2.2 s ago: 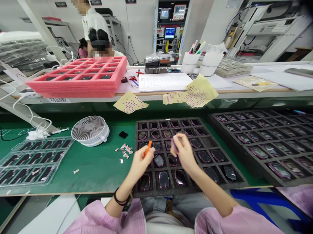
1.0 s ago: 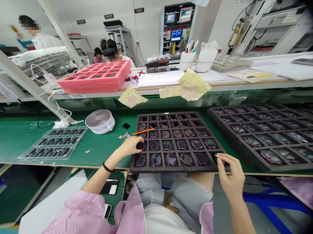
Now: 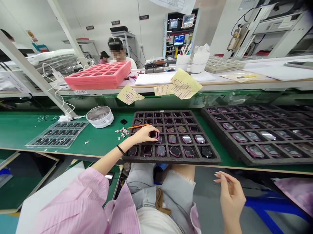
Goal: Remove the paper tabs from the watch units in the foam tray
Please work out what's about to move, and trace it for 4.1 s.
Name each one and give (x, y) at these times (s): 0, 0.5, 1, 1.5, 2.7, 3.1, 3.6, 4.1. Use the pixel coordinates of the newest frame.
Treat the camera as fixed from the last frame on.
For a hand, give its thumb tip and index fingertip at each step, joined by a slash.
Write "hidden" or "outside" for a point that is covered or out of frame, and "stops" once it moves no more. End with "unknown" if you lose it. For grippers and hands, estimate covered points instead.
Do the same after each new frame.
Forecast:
stack of purple watch units: (154, 135) (162, 135) (172, 137) (174, 138) (152, 139) stops
left hand: (156, 140)/(158, 133) (163, 139)/(167, 134) (169, 141)/(174, 137) (172, 141)/(175, 136) (126, 136)/(128, 135) (126, 135)/(128, 135) (125, 137)/(126, 136) (134, 132)/(137, 132)
right hand: (221, 176)/(220, 173) (221, 169)/(219, 167) (197, 157)/(194, 154) (189, 153)/(187, 149) (154, 134)/(149, 132) (155, 134)/(150, 133) (155, 134)/(151, 133) (152, 133)/(145, 132)

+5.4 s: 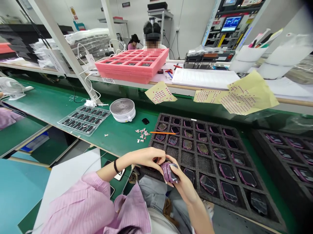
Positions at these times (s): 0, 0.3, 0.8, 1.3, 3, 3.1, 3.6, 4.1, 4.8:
stack of purple watch units: (169, 172) (176, 164) (181, 160) (184, 160) hidden (183, 158) (186, 158) (186, 157) (173, 160)
left hand: (167, 175)/(159, 166) (150, 134)/(148, 135) (147, 131)/(147, 131) (177, 153)/(179, 148) (146, 141)/(148, 140) (159, 138)/(161, 136) (182, 150)/(185, 146) (179, 157)/(185, 152) (144, 141)/(144, 138)
right hand: (170, 163)/(165, 155) (179, 156)/(174, 146) (187, 153)/(182, 143) (186, 158)/(192, 144) unknown

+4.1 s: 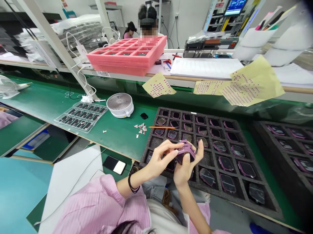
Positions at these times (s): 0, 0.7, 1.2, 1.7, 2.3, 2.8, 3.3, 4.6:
stack of purple watch units: (184, 151) (171, 155) (169, 152) (168, 159) (163, 168) (167, 162) (181, 151) (190, 160)
left hand: (177, 152)/(183, 147) (142, 137)/(142, 133) (139, 138)/(139, 138) (165, 157)/(169, 160) (165, 166)/(164, 168) (165, 166)/(165, 154) (176, 152)/(187, 146) (170, 142)/(174, 139)
right hand: (186, 153)/(201, 142) (171, 155)/(183, 141) (176, 146)/(174, 135) (170, 147)/(159, 150) (166, 156)/(157, 158) (167, 155)/(164, 146) (175, 150)/(188, 133) (182, 161)/(184, 150)

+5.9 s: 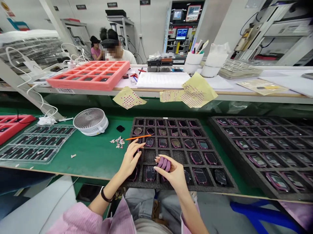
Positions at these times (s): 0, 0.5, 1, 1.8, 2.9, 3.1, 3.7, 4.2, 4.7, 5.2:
stack of purple watch units: (164, 164) (160, 163) (159, 164) (166, 154) hidden hidden hidden hidden hidden hidden
stack of purple watch units: hidden hidden hidden hidden hidden hidden (214, 154) (227, 164) (225, 176) (206, 177)
left hand: (141, 152)/(146, 145) (140, 156)/(145, 145) (140, 156)/(147, 145) (171, 164)/(173, 149) (201, 163)/(197, 153) (197, 160)/(199, 155) (213, 161)/(216, 153) (226, 171)/(230, 163) (225, 181)/(230, 179) (204, 179)/(204, 176)
right hand: (155, 169)/(158, 156) (151, 166)/(154, 153) (150, 168)/(153, 154) (183, 150)/(177, 144) (245, 175)/(240, 167) (252, 180)/(245, 171) (252, 184)/(244, 175) stops

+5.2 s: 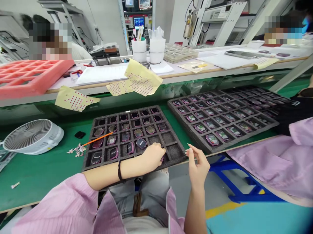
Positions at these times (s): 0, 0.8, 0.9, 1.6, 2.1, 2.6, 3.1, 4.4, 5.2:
stack of purple watch units: (162, 158) (148, 152) (141, 150) (96, 170) (104, 160) (109, 158) (114, 162) (103, 166) (108, 169)
left hand: (160, 160)/(161, 157) (147, 157)/(152, 148) (137, 159)/(146, 150) (93, 180)/(96, 162) (79, 159)/(82, 161) (96, 157)/(101, 162) (101, 159)/(104, 164) (82, 162)/(85, 159) (97, 164)/(100, 163)
right hand: (190, 151)/(187, 146) (150, 154)/(151, 143) (138, 157)/(139, 143) (93, 167)/(97, 157) (107, 153)/(98, 153) (110, 154)/(108, 146) (113, 162)/(115, 148) (105, 163)/(110, 148) (108, 170)/(120, 150)

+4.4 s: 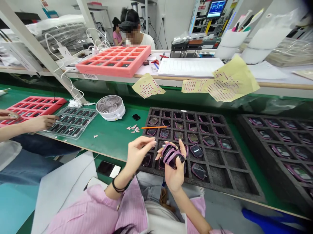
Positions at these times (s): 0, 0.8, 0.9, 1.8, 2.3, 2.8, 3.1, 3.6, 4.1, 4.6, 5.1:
stack of purple watch units: (173, 156) (179, 161) (179, 163) (169, 155) (166, 152) (165, 155) (167, 154) (167, 155) (164, 156) (154, 167) (159, 157)
left hand: (154, 143)/(154, 141) (172, 152)/(172, 152) (172, 154)/(175, 153) (133, 134)/(134, 132) (147, 140)/(149, 139) (163, 149)/(167, 145) (164, 149)/(167, 150) (161, 152)/(166, 153) (162, 154)/(165, 157) (153, 168)/(147, 157) (137, 132)/(138, 133)
right hand: (177, 155)/(180, 141) (182, 164)/(193, 149) (183, 163)/(194, 149) (173, 151)/(177, 137) (170, 143)/(160, 141) (166, 146)/(162, 146) (168, 145)/(164, 147) (166, 146)/(163, 147) (165, 147)/(162, 148) (155, 159)/(148, 155) (162, 150)/(156, 141)

